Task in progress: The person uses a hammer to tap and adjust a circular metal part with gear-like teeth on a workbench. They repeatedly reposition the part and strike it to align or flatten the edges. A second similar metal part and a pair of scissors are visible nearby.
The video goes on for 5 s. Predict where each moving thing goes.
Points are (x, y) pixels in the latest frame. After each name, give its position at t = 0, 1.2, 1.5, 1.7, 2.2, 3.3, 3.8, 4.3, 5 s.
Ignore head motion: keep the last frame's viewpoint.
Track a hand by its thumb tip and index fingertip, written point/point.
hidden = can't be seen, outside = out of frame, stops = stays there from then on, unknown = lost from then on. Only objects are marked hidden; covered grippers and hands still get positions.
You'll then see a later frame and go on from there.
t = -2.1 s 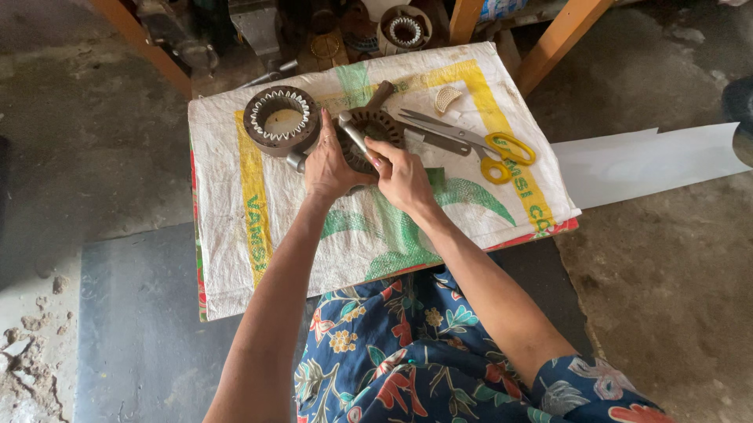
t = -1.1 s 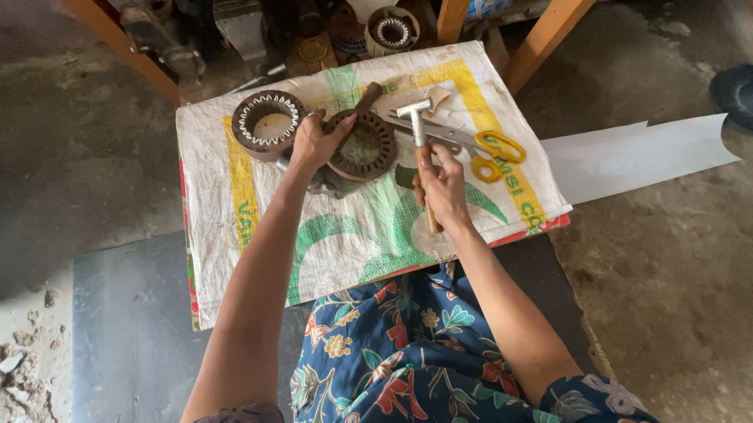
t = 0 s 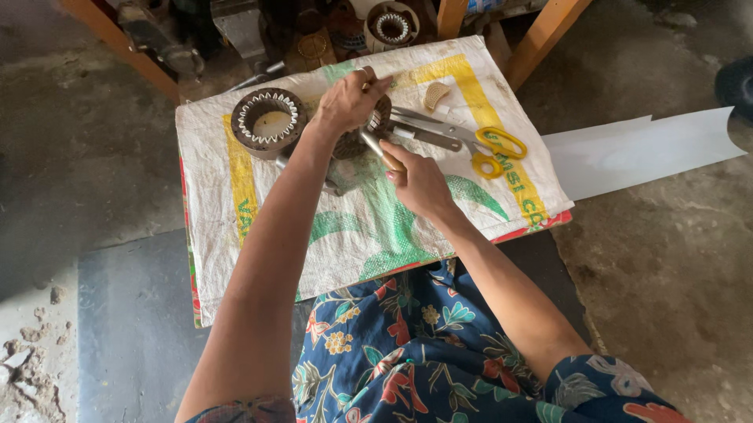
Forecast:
left hand: (385, 83)/(374, 92) (386, 100)/(363, 108) (385, 100)/(364, 100) (386, 103)/(360, 99) (393, 102)/(376, 90) (376, 107)/(383, 98) (397, 107)/(374, 101) (374, 86)/(365, 93) (382, 84)/(383, 91)
right hand: (397, 173)/(381, 140) (387, 170)/(372, 145) (396, 170)/(384, 145) (400, 171)/(387, 146) (401, 168)/(393, 141) (398, 179)/(386, 155) (399, 179)/(385, 151) (397, 165)/(386, 139) (396, 165)/(380, 140)

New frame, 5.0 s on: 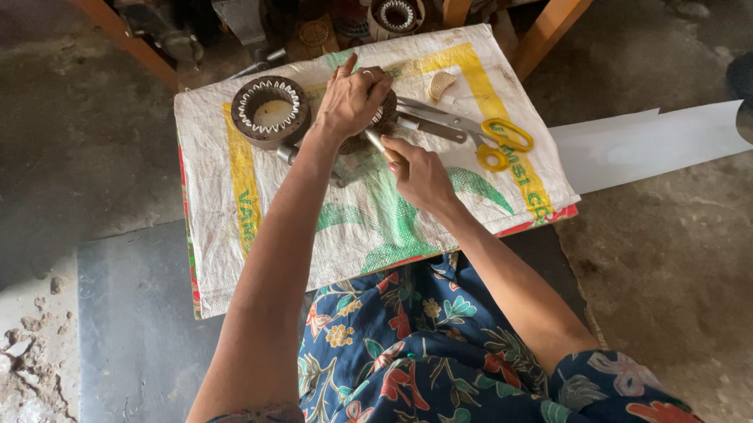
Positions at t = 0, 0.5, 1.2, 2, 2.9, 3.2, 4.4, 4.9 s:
left hand: (385, 75)/(385, 82) (382, 81)/(378, 87) (377, 90)/(360, 97) (389, 92)/(374, 96) (396, 99)/(378, 96) (408, 116)/(375, 96) (400, 91)/(388, 95) (393, 90)/(384, 89)
right hand: (399, 159)/(383, 133) (395, 168)/(380, 143) (394, 170)/(380, 143) (392, 166)/(380, 148) (395, 171)/(380, 149) (393, 174)/(376, 148) (400, 168)/(389, 141) (401, 166)/(392, 141)

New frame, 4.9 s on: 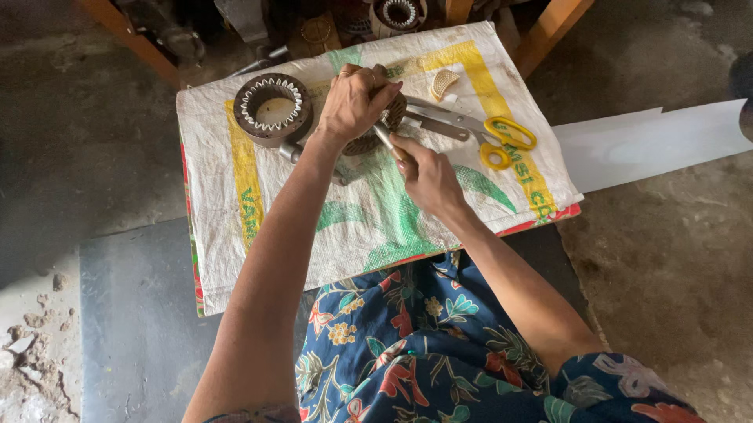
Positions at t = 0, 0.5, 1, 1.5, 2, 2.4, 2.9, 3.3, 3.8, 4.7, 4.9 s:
small hammer with wooden handle: (401, 156) (452, 150) stops
small piece of green sandpaper: hidden (416, 164) (410, 159) (407, 144) (384, 126) (385, 121) (379, 133) (374, 140) (377, 137) (386, 127) (379, 137)
left hand: (393, 85)/(384, 84) (376, 90)/(371, 87) (376, 75)/(370, 92) (378, 75)/(367, 94) (387, 75)/(367, 96) (388, 75)/(376, 86) (386, 75)/(373, 93) (387, 79)/(370, 98) (389, 76)/(376, 91) (398, 77)/(385, 89) (401, 79)/(380, 89)
right hand: (401, 160)/(392, 136) (453, 160)/(445, 131) (398, 171)/(397, 150) (405, 156)/(397, 143) (386, 128)/(381, 126) (378, 131)/(376, 125) (379, 146)/(379, 134) (368, 154)/(374, 158) (381, 152)/(375, 155) (395, 143)/(385, 131) (378, 152)/(374, 139)

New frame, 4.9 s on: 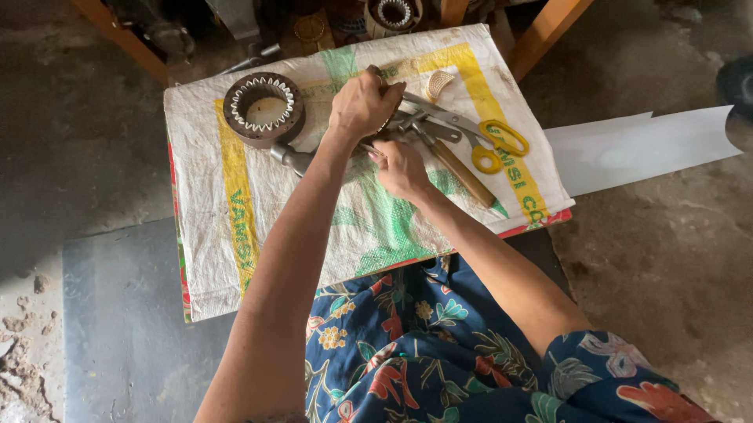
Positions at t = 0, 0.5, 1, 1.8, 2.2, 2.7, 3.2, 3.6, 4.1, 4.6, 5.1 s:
rusty slotted metal ring with handle: (369, 116) (367, 117) (367, 121) (366, 122) (362, 124) (357, 128) (354, 135) stops
small piece of green sandpaper: (379, 141) (377, 143) (402, 139) (405, 135) (407, 130) (419, 128) (421, 126) (417, 125) (398, 133) stops
left hand: (402, 83)/(381, 92) (395, 80)/(378, 91) (389, 83)/(364, 97) (388, 85)/(367, 102) (386, 86)/(367, 101) (362, 82)/(346, 111) (341, 100)/(323, 115) (376, 167)/(322, 100) (383, 163)/(330, 103) (382, 168)/(331, 104) (386, 176)/(332, 106)
right hand: (377, 155)/(374, 142) (380, 161)/(372, 150) (396, 144)/(402, 135) (400, 140)/(402, 131) (402, 138)/(407, 131) (413, 137)/(410, 131) (414, 137)/(412, 145) (414, 135)/(412, 126) (387, 144)/(393, 133) (386, 141)/(388, 111) (389, 133)/(391, 115)

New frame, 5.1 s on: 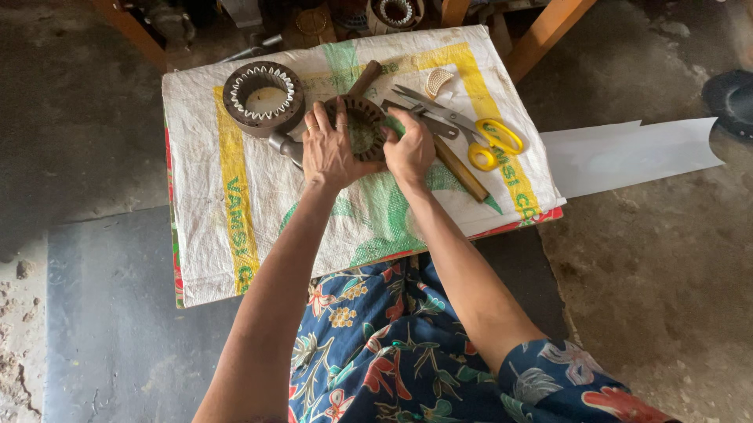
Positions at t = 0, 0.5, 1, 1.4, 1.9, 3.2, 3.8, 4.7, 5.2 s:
small piece of green sandpaper: (394, 126) (393, 137) (394, 143) (393, 137) (391, 132) (396, 139) (393, 137) (393, 153) (391, 146)
right hand: (389, 128)/(391, 110) (390, 140)/(395, 133) (391, 143)/(392, 143) (390, 136)/(389, 134) (389, 132)/(389, 130) (390, 139)/(402, 131) (395, 137)/(395, 133) (392, 149)/(395, 149) (388, 142)/(391, 143)

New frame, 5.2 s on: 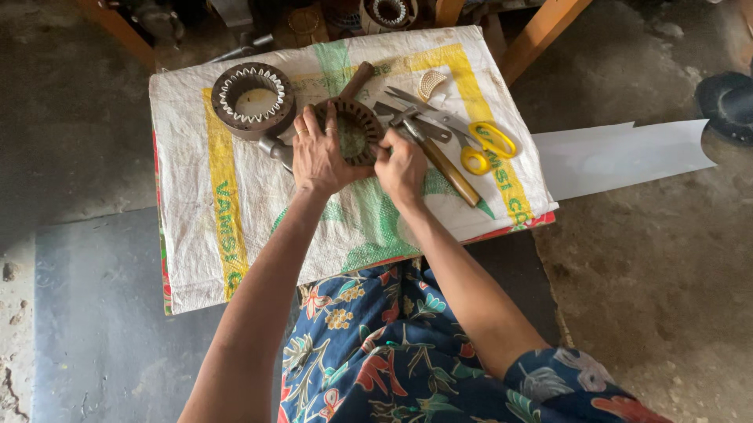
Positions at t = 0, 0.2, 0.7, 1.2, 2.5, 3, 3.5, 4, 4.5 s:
small piece of green sandpaper: (381, 149) (377, 139) (376, 144) (379, 152) (381, 133) (380, 146) (383, 151) (380, 151) (375, 130)
right hand: (378, 145)/(381, 146) (381, 143)/(380, 136) (380, 145)/(381, 142) (380, 152)/(382, 150) (386, 132)/(387, 133) (382, 144)/(388, 145) (385, 149)/(387, 150) (376, 147)/(380, 149) (374, 127)/(380, 129)

